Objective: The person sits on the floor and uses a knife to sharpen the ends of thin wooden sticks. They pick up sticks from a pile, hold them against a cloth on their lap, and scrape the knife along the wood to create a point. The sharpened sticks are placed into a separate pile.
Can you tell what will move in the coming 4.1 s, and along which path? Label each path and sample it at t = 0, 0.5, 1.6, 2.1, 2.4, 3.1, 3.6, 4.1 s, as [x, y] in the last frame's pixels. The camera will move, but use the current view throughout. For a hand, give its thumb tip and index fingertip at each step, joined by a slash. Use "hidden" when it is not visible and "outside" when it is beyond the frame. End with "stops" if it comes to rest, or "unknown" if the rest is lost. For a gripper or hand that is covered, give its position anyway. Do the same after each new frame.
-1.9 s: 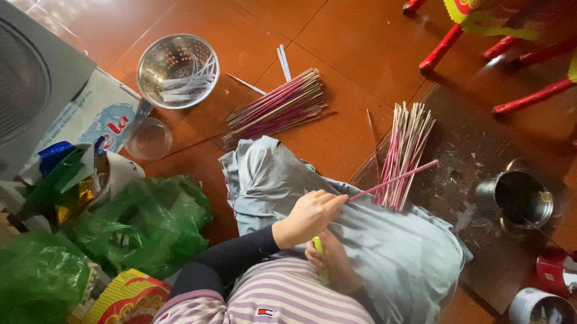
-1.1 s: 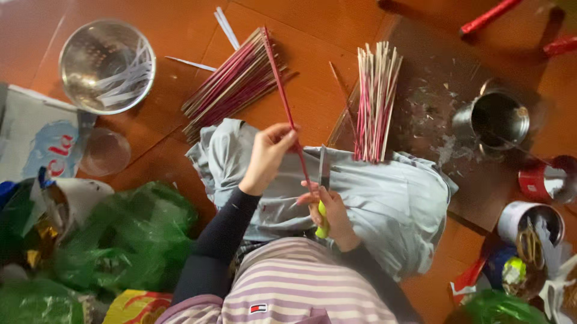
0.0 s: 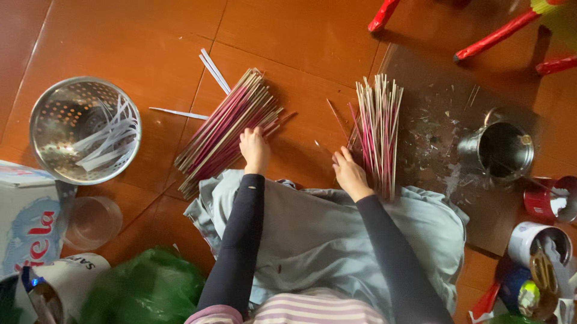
knife with lime-green handle: [334, 158] [357, 144] [348, 199] [340, 208] [365, 220] [342, 234] [337, 236] [348, 247]
thin pale wooden stick: hidden hidden [263, 251] [265, 272] [295, 256] [296, 257] [295, 257] [301, 268]
left hand: [264, 136]/[262, 130] [257, 134]/[257, 134] [300, 238]/[304, 231] [322, 230]/[322, 222] [309, 223]/[313, 214] [304, 221]/[311, 215] [304, 221]/[311, 215] [318, 230]/[324, 227]
right hand: [334, 165]/[335, 152] [354, 151]/[358, 137] [333, 207]/[331, 205] [326, 217]/[325, 217] [359, 212]/[344, 210] [353, 231]/[328, 215] [345, 232]/[323, 218] [358, 241]/[334, 233]

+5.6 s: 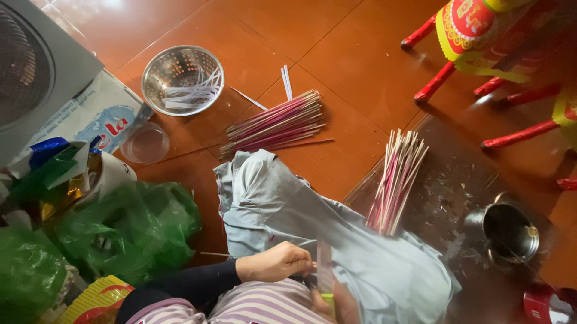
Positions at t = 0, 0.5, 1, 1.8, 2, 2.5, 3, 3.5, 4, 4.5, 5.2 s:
knife with lime-green handle: [325, 286] [327, 289] [326, 289] [327, 270] [341, 272] [341, 273] [342, 267] stops
thin pale wooden stick: [259, 259] [264, 257] [261, 261] [273, 256] [283, 252] [300, 253] [306, 250] [302, 250] [291, 249] [291, 251] [294, 253]
left hand: [311, 265]/[305, 273] [311, 266]/[306, 273] [311, 271]/[309, 277] [319, 263]/[319, 263] [315, 261]/[318, 262] [320, 256]/[323, 259] [324, 255]/[329, 255] [329, 250]/[330, 253] [330, 247]/[329, 250] [328, 248]/[329, 249] [329, 252]/[326, 256]
right hand: [334, 274]/[315, 267] [332, 281]/[313, 273] [338, 281]/[315, 273] [335, 270]/[316, 278] [351, 271]/[337, 250] [353, 267]/[336, 247] [353, 263]/[333, 242] [350, 258]/[334, 245] [350, 257]/[333, 246] [349, 258]/[333, 243] [353, 262]/[332, 256]

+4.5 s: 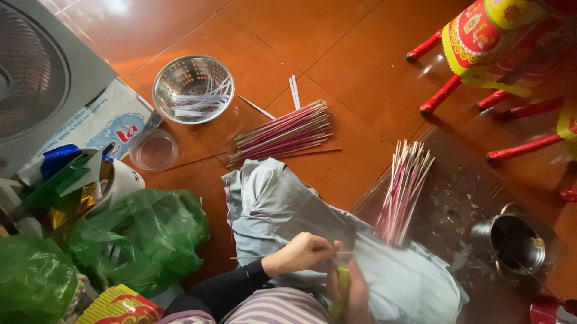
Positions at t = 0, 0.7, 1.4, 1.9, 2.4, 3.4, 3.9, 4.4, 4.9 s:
thin pale wooden stick: [296, 256] [298, 258] [305, 258] [301, 259] [313, 256] [354, 259] [367, 252] [349, 254] [377, 256]
right hand: [353, 263]/[337, 248] [356, 267]/[335, 261] [351, 263]/[340, 255] [354, 257]/[336, 254] [356, 262]/[341, 258] [353, 264]/[339, 253] [364, 260]/[348, 246] [362, 259]/[344, 244] [356, 259]/[340, 243]

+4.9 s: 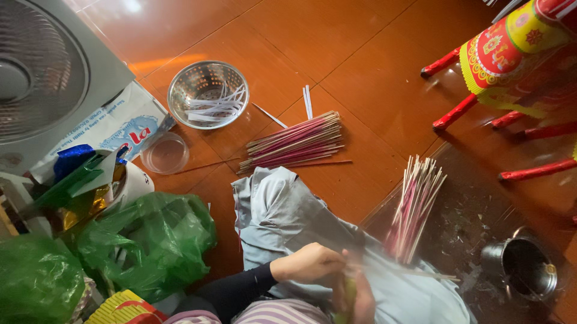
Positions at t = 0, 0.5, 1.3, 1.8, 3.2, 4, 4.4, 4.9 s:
knife with lime-green handle: [352, 274] [360, 275] [354, 273] [357, 273] [325, 287] [387, 257] [405, 252] [398, 239]
thin pale wooden stick: [386, 269] [400, 270] [416, 272] [418, 272] [403, 255] [402, 187] [396, 212] hidden
left hand: [340, 267]/[340, 267] [334, 265]/[333, 263] [337, 261]/[337, 260] [334, 259]/[333, 259] [344, 266]/[350, 259] [334, 212]/[335, 205] [334, 176]/[331, 171] [323, 156]/[323, 151]
right hand: [363, 270]/[346, 253] [373, 269]/[357, 250] [364, 268]/[349, 250] [369, 266]/[352, 250] [314, 274]/[314, 260] [378, 255]/[375, 253] [399, 248]/[406, 258] [395, 240]/[397, 241]

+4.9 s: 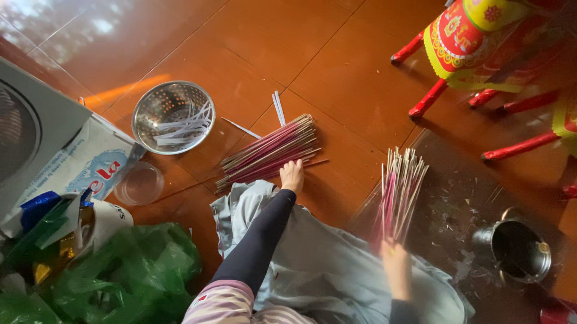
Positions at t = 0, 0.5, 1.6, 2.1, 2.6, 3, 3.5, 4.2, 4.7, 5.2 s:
knife with lime-green handle: [388, 239] [386, 243] [340, 271] [339, 272] [337, 279] [334, 283] [346, 274] [366, 262] [351, 261] [338, 265]
thin pink wooden stick: [288, 169] [284, 168] [268, 280] [257, 281] [260, 276] [263, 276] [258, 286] [242, 268] [239, 261] [249, 244]
left hand: [300, 163]/[300, 158] [294, 157]/[292, 157] [317, 283]/[323, 277] [314, 279]/[316, 279] [314, 298]/[312, 295] [313, 311]/[311, 307] outside [299, 314]/[294, 309] [301, 277]/[303, 274] [303, 254]/[307, 246]
right hand: [384, 241]/[387, 240] [379, 243]/[383, 240] [325, 276]/[324, 279] [323, 274]/[321, 275] [324, 284]/[324, 288] [323, 290]/[321, 290] [331, 278]/[328, 281] [356, 265]/[353, 255] [344, 263]/[342, 247] [342, 266]/[329, 269]

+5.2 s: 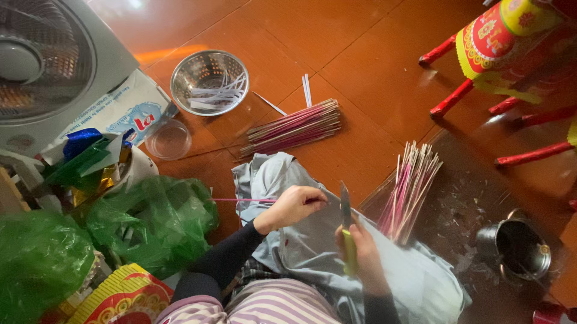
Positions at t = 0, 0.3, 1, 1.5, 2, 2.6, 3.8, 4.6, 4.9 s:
knife with lime-green handle: [347, 229] [349, 227] [347, 225] [351, 224] [350, 229] [339, 264] [336, 269] [334, 267] [342, 273]
thin pink wooden stick: [269, 201] [282, 199] [305, 207] [305, 208] [304, 210] [277, 230] [279, 244] [283, 251] [291, 248]
left hand: [320, 206]/[324, 200] [329, 198]/[332, 194] [334, 198]/[338, 202] [333, 199]/[340, 202] [334, 204]/[336, 208] [330, 237]/[324, 242] [328, 256]/[327, 257] [326, 261]/[327, 265] [330, 260]/[327, 264]
right hand: [352, 228]/[339, 232] [354, 226]/[349, 206] [359, 225]/[345, 203] [361, 222]/[344, 208] [361, 225]/[343, 205] [348, 258]/[334, 257] [343, 265]/[327, 262] [347, 267]/[326, 277] [351, 267]/[335, 250]

